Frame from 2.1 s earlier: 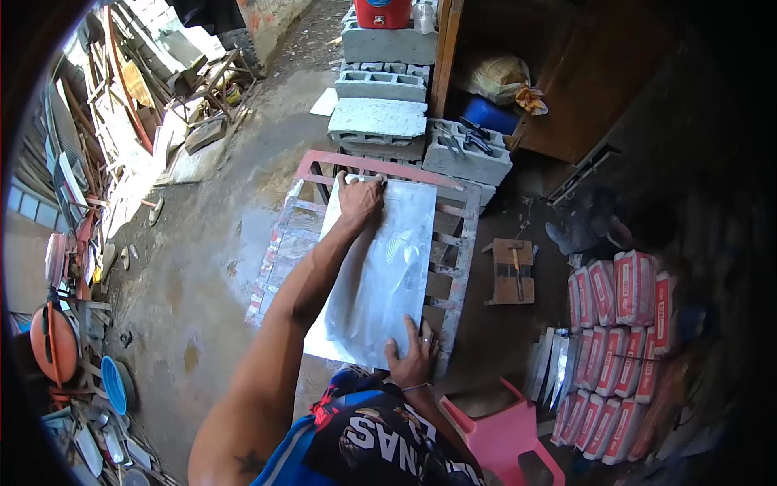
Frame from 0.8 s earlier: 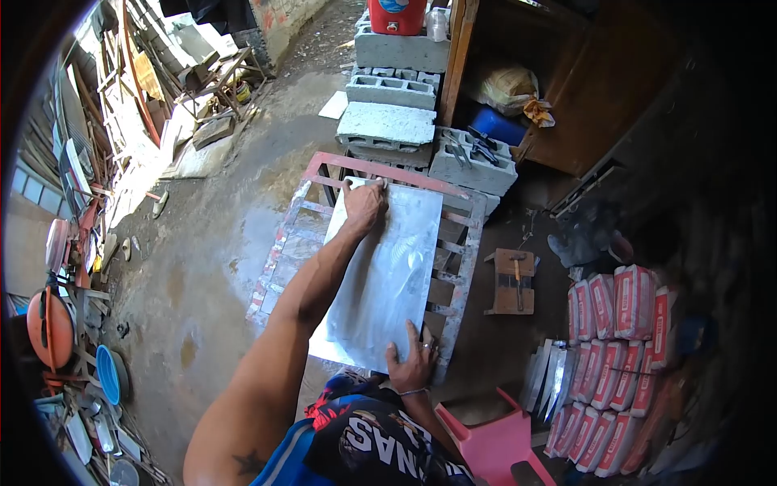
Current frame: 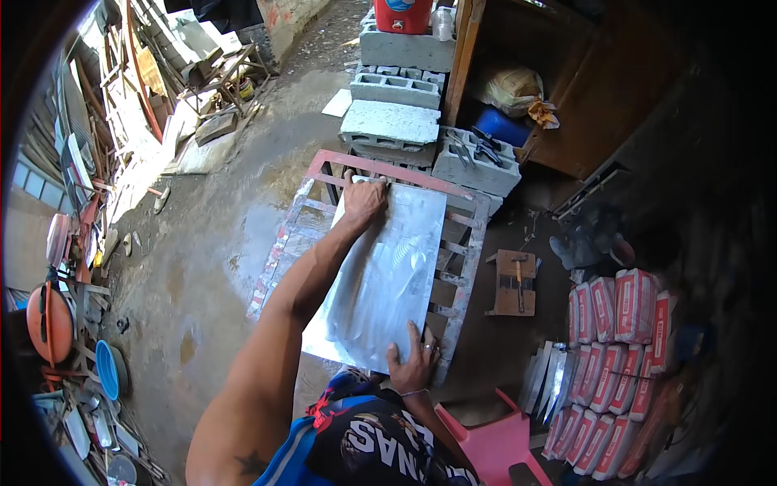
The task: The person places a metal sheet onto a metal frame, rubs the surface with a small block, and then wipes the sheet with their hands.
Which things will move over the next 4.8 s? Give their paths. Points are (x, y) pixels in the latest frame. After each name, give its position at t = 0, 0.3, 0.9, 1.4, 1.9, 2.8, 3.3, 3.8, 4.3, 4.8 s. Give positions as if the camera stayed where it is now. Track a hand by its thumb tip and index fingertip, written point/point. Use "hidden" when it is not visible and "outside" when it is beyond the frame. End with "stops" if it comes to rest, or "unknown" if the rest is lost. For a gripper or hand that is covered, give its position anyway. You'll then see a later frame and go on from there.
small gray sanding block: (370, 181) (358, 174) (355, 175) (368, 181) (374, 181) (390, 190) (409, 189) (369, 184) (356, 184) (420, 204)
left hand: (382, 187)/(378, 189) (370, 181)/(369, 177) (370, 180)/(366, 182) (377, 186)/(373, 186) (385, 188)/(382, 185) (398, 197)/(398, 187) (419, 200)/(420, 185) (374, 193)/(375, 185) (361, 192)/(358, 188) (421, 216)/(428, 200)

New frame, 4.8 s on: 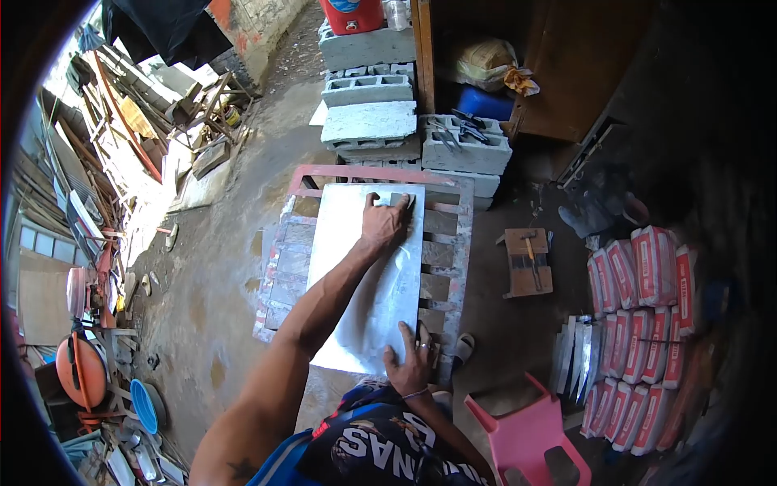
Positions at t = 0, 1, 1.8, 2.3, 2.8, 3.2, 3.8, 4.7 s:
small gray sanding block: (398, 200) (409, 188) (406, 182) (413, 201) (373, 186) (359, 190) (349, 221) (381, 296)
left hand: (401, 212)/(406, 195) (422, 195)/(420, 193) (417, 189)/(418, 180) (420, 208)/(419, 196) (382, 192)/(380, 179) (367, 196)/(366, 185) (346, 231)/(350, 215) (377, 306)/(384, 283)

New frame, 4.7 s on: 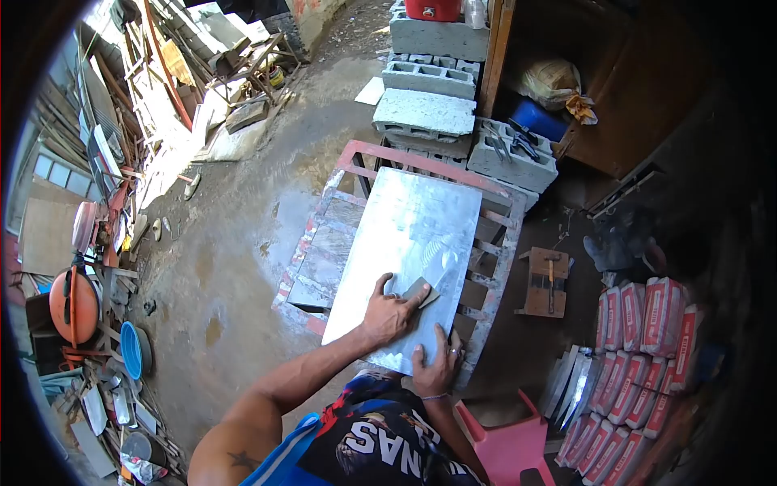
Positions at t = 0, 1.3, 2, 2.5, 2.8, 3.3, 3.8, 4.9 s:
small gray sanding block: (420, 293) (389, 187) (460, 231) (443, 308) (425, 343) (451, 315) (411, 332) (452, 266)
left hand: (413, 302)/(426, 281) (391, 197)/(391, 184) (453, 247)/(465, 225) (436, 319)/(447, 303) (415, 341)/(420, 341) (356, 310)/(337, 296) (344, 297)/(329, 290) (344, 297)/(336, 292)
right hand: (419, 349)/(440, 327) (420, 348)/(439, 326) (421, 348)/(440, 326) (422, 347)/(455, 328) (418, 348)/(441, 314) (448, 317)/(445, 300) (398, 357)/(395, 330) (429, 288)/(444, 255)

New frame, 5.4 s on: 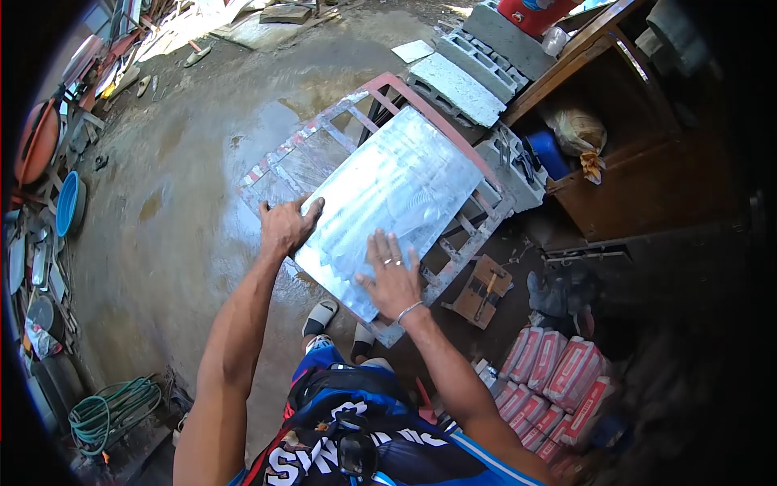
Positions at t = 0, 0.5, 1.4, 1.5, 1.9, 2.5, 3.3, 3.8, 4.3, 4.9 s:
shiny rectangular metal sheet: (391, 207) (390, 206) (385, 210) (383, 211) (384, 214) (384, 213) (383, 213) (384, 212) (376, 212) (435, 190)
small gray sanding block: (381, 241) (371, 237) (453, 185) (405, 227) (452, 177) (388, 171) (410, 153) (397, 148) hidden hidden
left hand: (321, 200)/(311, 198) (320, 202)/(307, 198) (320, 200)/(308, 200) (320, 200)/(308, 199) (320, 200)/(306, 204) (316, 197)/(309, 201) (305, 192)/(302, 210) (306, 191)/(298, 212) (302, 187)/(283, 201) (330, 204)/(325, 230)
right hand: (357, 275)/(374, 236) (347, 279)/(360, 235) (422, 203)/(446, 177) (376, 258)/(397, 221) (425, 184)/(452, 165) (362, 199)/(383, 168) (391, 168)/(409, 142) (378, 165)/(394, 137) (372, 137)/(396, 114) (433, 214)/(461, 198)

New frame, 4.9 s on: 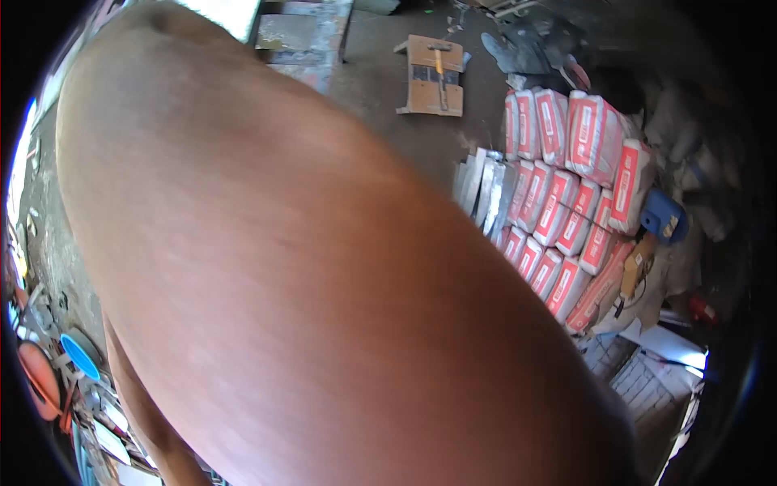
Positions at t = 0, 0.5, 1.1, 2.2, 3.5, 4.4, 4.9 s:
shiny rectangular metal sheet: (225, 15) (175, 109) (153, 115) (124, 127) (148, 120) (127, 123) (122, 132)
small gray sanding block: hidden (135, 16) (123, 17) (92, 159) (132, 163) (118, 88) (122, 173)
left hand: (110, 172)/(143, 186) (89, 186)/(111, 204) (87, 195)/(113, 201) (84, 200)/(108, 194) (86, 197)/(110, 197) (91, 197)/(106, 182) (88, 195)/(108, 182)
right hand: (249, 37)/outside (112, 63)/(120, 18) (113, 65)/(115, 25) (106, 186)/(85, 154) (145, 194)/(120, 172) (116, 116)/(112, 82) (128, 203)/(116, 169)

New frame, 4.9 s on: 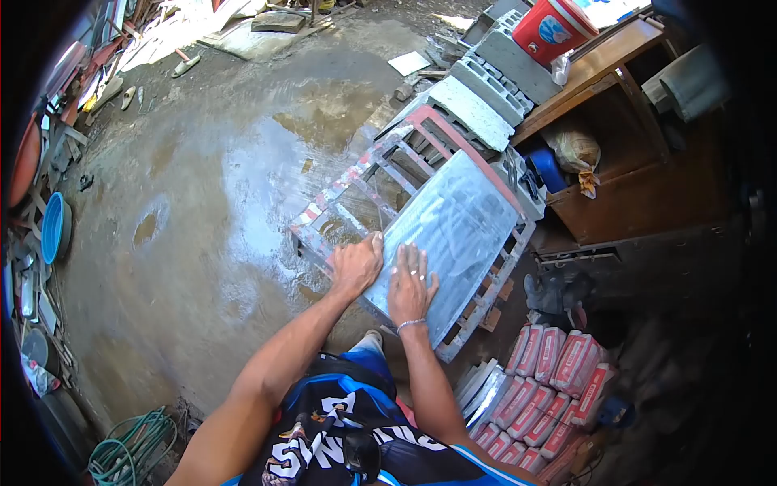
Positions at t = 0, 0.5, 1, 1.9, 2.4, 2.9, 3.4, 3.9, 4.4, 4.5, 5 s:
small gray sanding block: (409, 255) (397, 257) (401, 251) (412, 213) (449, 191) (423, 225) (426, 235) (471, 237) (487, 237) (505, 217) (469, 197)
right hand: (395, 271)/(403, 247) (384, 269)/(394, 244) (383, 270)/(394, 244) (398, 226)/(410, 203) (435, 198)/(452, 188) (409, 236)/(411, 220) (416, 250)/(416, 232) (461, 246)/(464, 229) (477, 246)/(480, 231) (498, 219)/(502, 207) (454, 208)/(456, 192)

